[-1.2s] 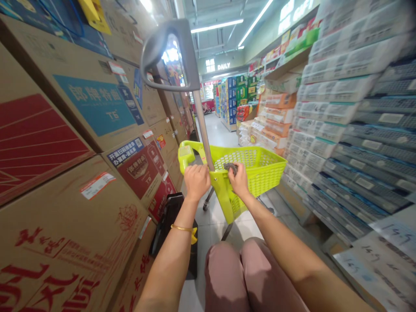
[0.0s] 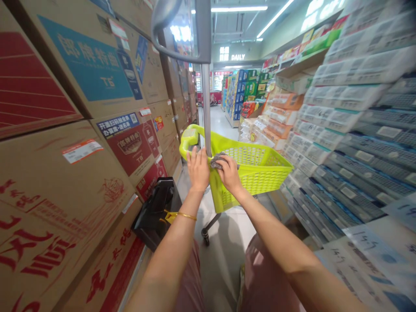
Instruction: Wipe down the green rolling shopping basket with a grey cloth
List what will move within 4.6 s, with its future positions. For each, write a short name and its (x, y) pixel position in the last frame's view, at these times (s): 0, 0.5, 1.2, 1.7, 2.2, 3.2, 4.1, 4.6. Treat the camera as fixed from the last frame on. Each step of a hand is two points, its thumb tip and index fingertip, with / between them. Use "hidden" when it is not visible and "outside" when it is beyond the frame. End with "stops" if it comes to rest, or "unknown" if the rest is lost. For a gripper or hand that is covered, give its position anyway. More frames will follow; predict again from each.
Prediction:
green rolling shopping basket: (239, 167) (237, 167) (237, 168) (235, 166) (233, 167) (224, 165) (227, 164) (228, 164)
grey cloth: (218, 162) (221, 163) (221, 168) (218, 173) (214, 175) (204, 173) (207, 174) (202, 158)
left hand: (205, 159)/(206, 148) (209, 174)/(204, 170) (209, 171)/(213, 175) (208, 169)/(211, 172) (204, 168)/(208, 169) (201, 172)/(198, 167) (199, 167)/(203, 168) (200, 168)/(203, 169)
right hand: (219, 168)/(215, 163) (223, 171)/(220, 166) (216, 176)/(215, 173) (215, 174)/(212, 172) (211, 179)/(209, 177) (207, 180)/(201, 176) (208, 180)/(204, 178) (204, 166)/(200, 159)

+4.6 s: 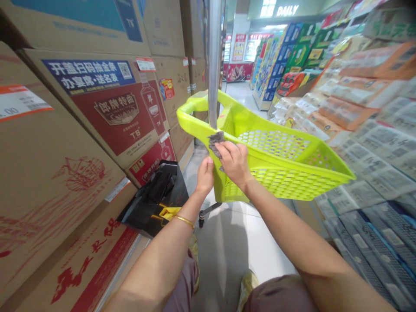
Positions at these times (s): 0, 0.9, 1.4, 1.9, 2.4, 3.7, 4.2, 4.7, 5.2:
green rolling shopping basket: (257, 159) (254, 158) (254, 156) (257, 154) (256, 154) (255, 155) (253, 153) stops
grey cloth: (217, 144) (218, 147) (216, 172) (220, 150) (219, 175) (219, 160) (217, 177) (215, 172) (217, 176)
left hand: (211, 158)/(217, 160) (210, 157)/(216, 159) (208, 159)/(214, 160) (213, 171)/(221, 171) (215, 173)/(218, 174) (212, 169)/(217, 169) (211, 168)/(217, 168) unknown
right hand: (219, 156)/(213, 145) (219, 154)/(216, 146) (220, 178)/(214, 174) (222, 159)/(219, 152) (221, 182)/(217, 178) (221, 169)/(218, 162) (221, 183)/(217, 178) (218, 178)/(216, 175) (221, 182)/(218, 178)

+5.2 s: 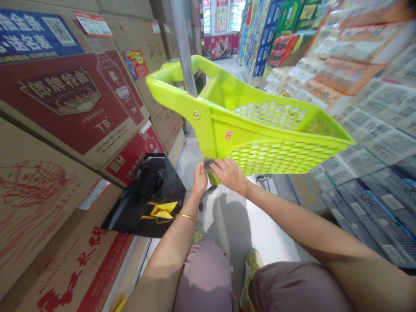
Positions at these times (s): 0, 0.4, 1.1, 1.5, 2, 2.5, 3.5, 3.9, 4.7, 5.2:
green rolling shopping basket: (247, 131) (252, 130) (251, 129) (250, 128) (249, 129) (249, 129) (257, 127) (258, 128) (255, 128) (252, 128)
grey cloth: (209, 164) (212, 159) (225, 181) (214, 162) (222, 177) (212, 166) (218, 140) (218, 146) (215, 151) (220, 141)
left hand: (203, 162)/(209, 161) (211, 165)/(216, 166) (212, 168)/(216, 167) (212, 167)/(215, 166) (211, 167)/(215, 167) (212, 166)/(214, 168) (208, 134)/(211, 137) (210, 138)/(212, 138) (205, 139)/(209, 138) (202, 140)/(206, 140)
right hand: (215, 170)/(211, 166) (217, 166)/(212, 160) (225, 187)/(221, 186) (219, 171)/(215, 166) (221, 183)/(219, 182) (217, 173)/(213, 169) (220, 147)/(216, 143) (221, 154)/(217, 150) (218, 156)/(214, 152) (221, 149)/(218, 143)

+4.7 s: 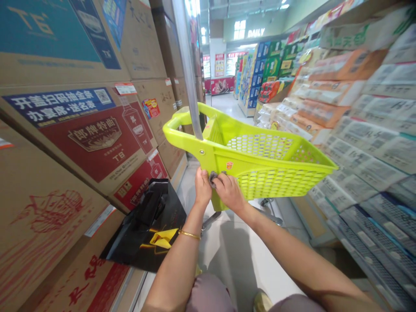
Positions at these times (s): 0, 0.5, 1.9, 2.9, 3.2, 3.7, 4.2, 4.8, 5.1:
green rolling shopping basket: (247, 159) (245, 160) (249, 159) (251, 173) (248, 174) (243, 174) (241, 175) (236, 176) (233, 175)
grey cloth: (214, 179) (218, 170) (238, 150) (225, 159) (229, 162) (234, 166) (235, 167) (220, 167) (218, 172)
left hand: (204, 169)/(209, 167) (202, 170)/(206, 169) (227, 145)/(227, 148) (221, 154)/(222, 156) (220, 158)/(219, 158) (218, 162)/(217, 159) (223, 166)/(223, 162) (212, 168)/(217, 163) (214, 169)/(216, 163)
right hand: (217, 183)/(213, 179) (219, 177)/(216, 172) (239, 156)/(238, 148) (228, 167)/(228, 155) (230, 173)/(229, 160) (237, 173)/(235, 161) (236, 175)/(235, 163) (217, 178)/(217, 169) (210, 180)/(214, 173)

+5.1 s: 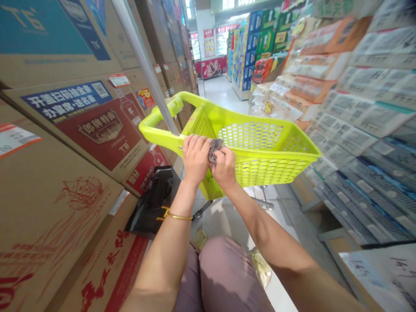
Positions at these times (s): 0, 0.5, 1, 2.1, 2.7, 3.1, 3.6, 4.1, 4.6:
grey cloth: (215, 151) (215, 170) (216, 157) (235, 153) (219, 150) (243, 153) (210, 155) (216, 162) (218, 171)
left hand: (211, 147)/(213, 143) (211, 147)/(214, 142) (210, 149)/(212, 142) (206, 151)/(211, 143) (207, 150)/(210, 143) (203, 160)/(209, 146) (205, 186)/(208, 181) (212, 181)/(213, 179) (213, 179)/(215, 178)
right hand: (209, 158)/(212, 152) (210, 175)/(208, 172) (216, 161)/(213, 157) (234, 156)/(234, 147) (220, 154)/(220, 144) (245, 153)/(244, 146) (211, 158)/(209, 147) (218, 172)/(215, 163) (218, 177)/(216, 172)

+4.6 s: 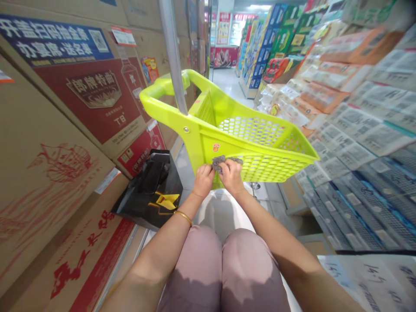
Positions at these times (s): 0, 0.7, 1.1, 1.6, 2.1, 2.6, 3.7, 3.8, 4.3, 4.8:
green rolling shopping basket: (231, 143) (233, 141) (231, 139) (230, 139) (228, 140) (228, 140) (225, 137) stops
grey cloth: (221, 164) (228, 149) (223, 162) (223, 159) (219, 163) (226, 163) (222, 156) (221, 159) (219, 156) (214, 158)
left hand: (214, 171)/(216, 170) (215, 168)/(219, 166) (215, 166)/(216, 169) (213, 166)/(217, 166) (209, 168)/(211, 172) (209, 168)/(215, 166) (208, 165)/(212, 162) (208, 165)/(212, 163) stops
right hand: (219, 170)/(218, 164) (225, 160)/(223, 153) (219, 168)/(218, 164) (219, 167)/(219, 162) (217, 173)/(217, 163) (225, 174)/(220, 166) (226, 162)/(218, 157) (223, 164)/(218, 156) (224, 164)/(213, 164) (216, 167)/(209, 161)

